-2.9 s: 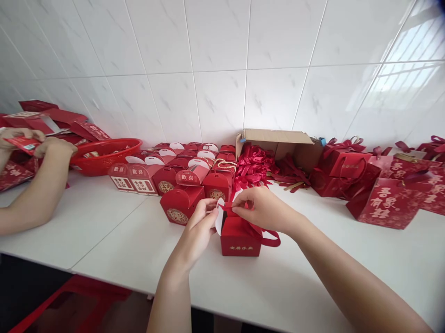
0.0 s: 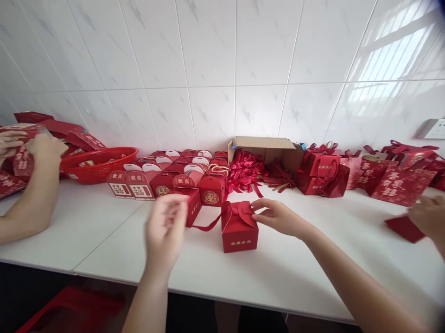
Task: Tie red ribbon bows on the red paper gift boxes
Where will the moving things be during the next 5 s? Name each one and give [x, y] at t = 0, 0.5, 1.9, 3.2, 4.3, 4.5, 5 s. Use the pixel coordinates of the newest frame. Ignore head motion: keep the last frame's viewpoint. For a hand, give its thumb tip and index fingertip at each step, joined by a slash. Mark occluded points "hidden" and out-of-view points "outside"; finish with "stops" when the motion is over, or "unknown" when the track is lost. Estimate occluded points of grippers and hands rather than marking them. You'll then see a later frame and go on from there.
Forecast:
red square gift box with gold lettering: [239, 229] [235, 245] [235, 245] [235, 245] [239, 258] stops
red satin ribbon: [214, 222] [244, 212] [235, 218] [233, 218] [237, 220] [240, 174] [234, 186]
left hand: [186, 202]/[180, 200] [229, 206]/[226, 219] [198, 213]/[201, 215] [215, 147]/[222, 145] [223, 151]/[225, 155] [233, 157]/[227, 152] [233, 180]/[230, 160]
right hand: [255, 215]/[251, 209] [268, 210]/[270, 218] [276, 208]/[266, 206] [252, 160]/[242, 164] [260, 145]/[254, 155] [246, 155]/[243, 157] [242, 178]/[227, 178]

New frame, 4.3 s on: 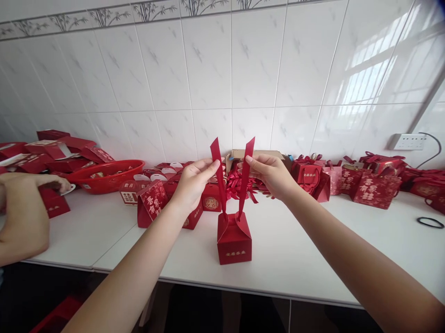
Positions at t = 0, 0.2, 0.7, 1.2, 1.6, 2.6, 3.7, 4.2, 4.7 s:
red satin ribbon: [232, 209] [234, 177] [230, 186] [228, 188] [227, 186] [233, 225] [237, 227] [241, 224] [253, 209]
left hand: [222, 162]/[223, 164] [228, 166]/[225, 162] [229, 181]/[227, 168] [225, 184]/[227, 178] [223, 180]/[225, 176] [193, 229]/[192, 224] [229, 226]/[212, 232] [234, 226]/[224, 217] [242, 209]/[241, 210]
right hand: [246, 157]/[243, 164] [237, 164]/[236, 165] [234, 179]/[225, 180] [241, 184]/[228, 186] [241, 182]/[230, 182] [285, 219]/[285, 215] [259, 223]/[270, 238] [279, 201]/[276, 206] [271, 215]/[271, 223]

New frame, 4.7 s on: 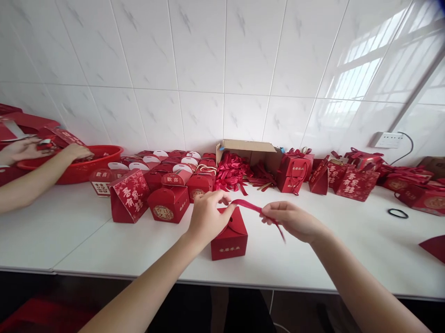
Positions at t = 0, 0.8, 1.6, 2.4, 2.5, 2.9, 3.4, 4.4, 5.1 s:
red satin ribbon: [243, 204] [239, 209] [228, 212] [227, 218] [227, 218] [225, 216] [232, 208] [222, 214] [227, 218]
left hand: [231, 204]/[230, 205] [227, 206]/[231, 209] [223, 213]/[227, 205] [218, 217]/[210, 214] [219, 218]/[209, 216] [215, 218]/[204, 231] [242, 192]/[243, 198] [219, 219]/[220, 219] [221, 217]/[223, 217]
right hand: [262, 211]/[262, 219] [246, 209]/[245, 214] [231, 214]/[228, 219] [230, 217]/[227, 221] [230, 218]/[226, 224] [228, 219]/[227, 221] [224, 220]/[228, 230] [226, 218]/[222, 215] [228, 219]/[226, 219]

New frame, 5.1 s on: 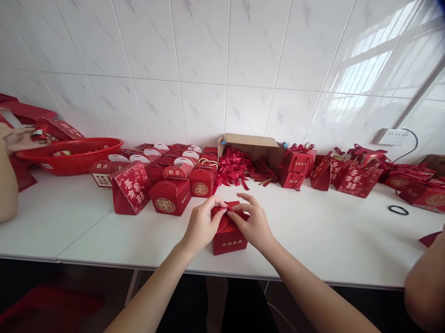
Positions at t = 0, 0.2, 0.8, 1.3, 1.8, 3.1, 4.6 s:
red square gift box with gold lettering: [229, 234] [229, 235] [226, 237] [226, 243] [226, 244] [225, 246] [228, 248]
red satin ribbon: [229, 211] [228, 211] [228, 209] [225, 218] [224, 218] [225, 226] [227, 222]
left hand: [223, 210]/[225, 210] [223, 209]/[226, 208] [226, 213]/[230, 212] [219, 216]/[226, 216] [219, 216]/[227, 221] [223, 225]/[218, 228] [229, 215]/[221, 222]
right hand: [230, 212]/[228, 212] [226, 211]/[227, 218] [231, 207]/[226, 217] [240, 219]/[239, 225] [226, 213]/[230, 214] [235, 224]/[220, 236] [235, 216]/[233, 213]

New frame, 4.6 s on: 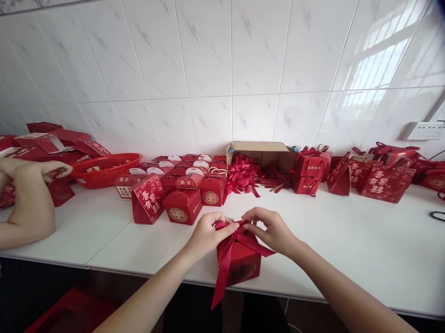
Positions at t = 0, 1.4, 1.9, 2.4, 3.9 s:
red square gift box with gold lettering: [239, 258] [237, 263] [238, 263] [239, 262] [236, 266]
red satin ribbon: [238, 231] [237, 237] [239, 237] [240, 237] [229, 246]
left hand: [239, 223]/[232, 231] [243, 235]/[232, 234] [242, 238]/[228, 234] [244, 237]/[230, 233] [233, 220]/[227, 233]
right hand: [245, 225]/[244, 222] [246, 222]/[247, 229] [245, 218]/[245, 225] [246, 214]/[247, 223] [235, 243]/[237, 246]

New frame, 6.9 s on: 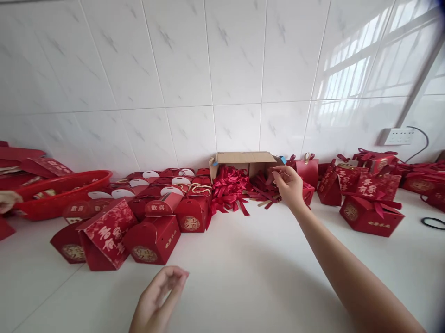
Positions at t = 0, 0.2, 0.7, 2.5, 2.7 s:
dark red bow strap: [273, 176] [232, 207] [196, 281] hidden hidden
red triangular floral gift box: [108, 236] [108, 236] [108, 236] [91, 284] [125, 330]
left hand: [186, 270]/[184, 274] [194, 255]/[193, 252] [199, 282]/[198, 282] [69, 275]/[9, 260] outside/[86, 315]
right hand: [274, 172]/[272, 171] [242, 192]/[242, 190] [210, 282]/[192, 280] unknown

